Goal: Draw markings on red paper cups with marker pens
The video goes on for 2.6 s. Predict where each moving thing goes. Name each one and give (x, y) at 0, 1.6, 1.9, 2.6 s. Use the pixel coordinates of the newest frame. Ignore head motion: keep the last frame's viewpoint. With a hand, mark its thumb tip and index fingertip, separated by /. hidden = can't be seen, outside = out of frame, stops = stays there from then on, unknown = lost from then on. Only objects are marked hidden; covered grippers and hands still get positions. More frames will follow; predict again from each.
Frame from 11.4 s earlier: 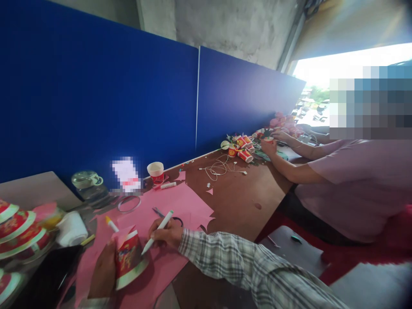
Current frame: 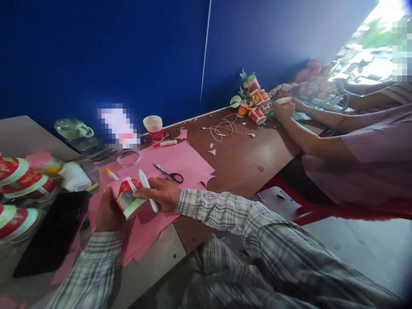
white marker pen with green end: (148, 190) (158, 194) (159, 195) (158, 188)
right hand: (148, 201)/(134, 192) (163, 187)/(145, 200) (159, 186)/(145, 199) (154, 186)/(142, 192)

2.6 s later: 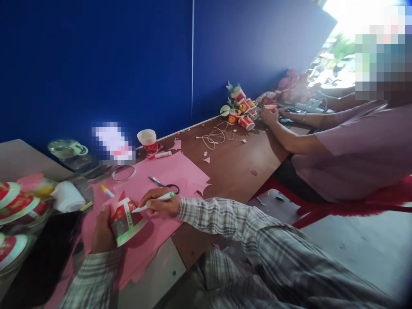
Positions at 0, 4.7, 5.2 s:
white marker pen with green end: (154, 202) (159, 187) (150, 201)
right hand: (150, 200)/(138, 207) (149, 197)/(142, 190) (146, 212)/(135, 199)

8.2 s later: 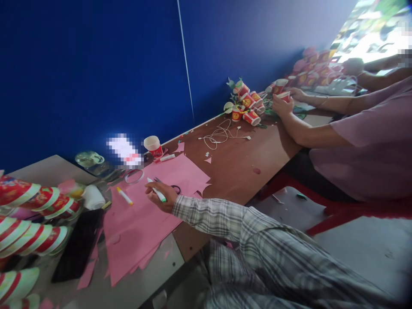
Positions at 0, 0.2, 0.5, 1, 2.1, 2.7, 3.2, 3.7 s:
white marker pen with green end: (156, 191) (155, 192) (156, 192) (156, 192) (150, 145) (151, 142) (148, 135) (141, 123)
red paper cup with white inside: (153, 145) (153, 145) (153, 145) (153, 145) (149, 148) (153, 145) (148, 137) (141, 129)
right hand: (151, 194)/(146, 190) (150, 195)/(145, 186) (151, 196)/(148, 198) (150, 196)/(145, 188) (152, 156)/(144, 143) (155, 148)/(148, 142) (147, 142)/(144, 135) (138, 127)/(141, 126)

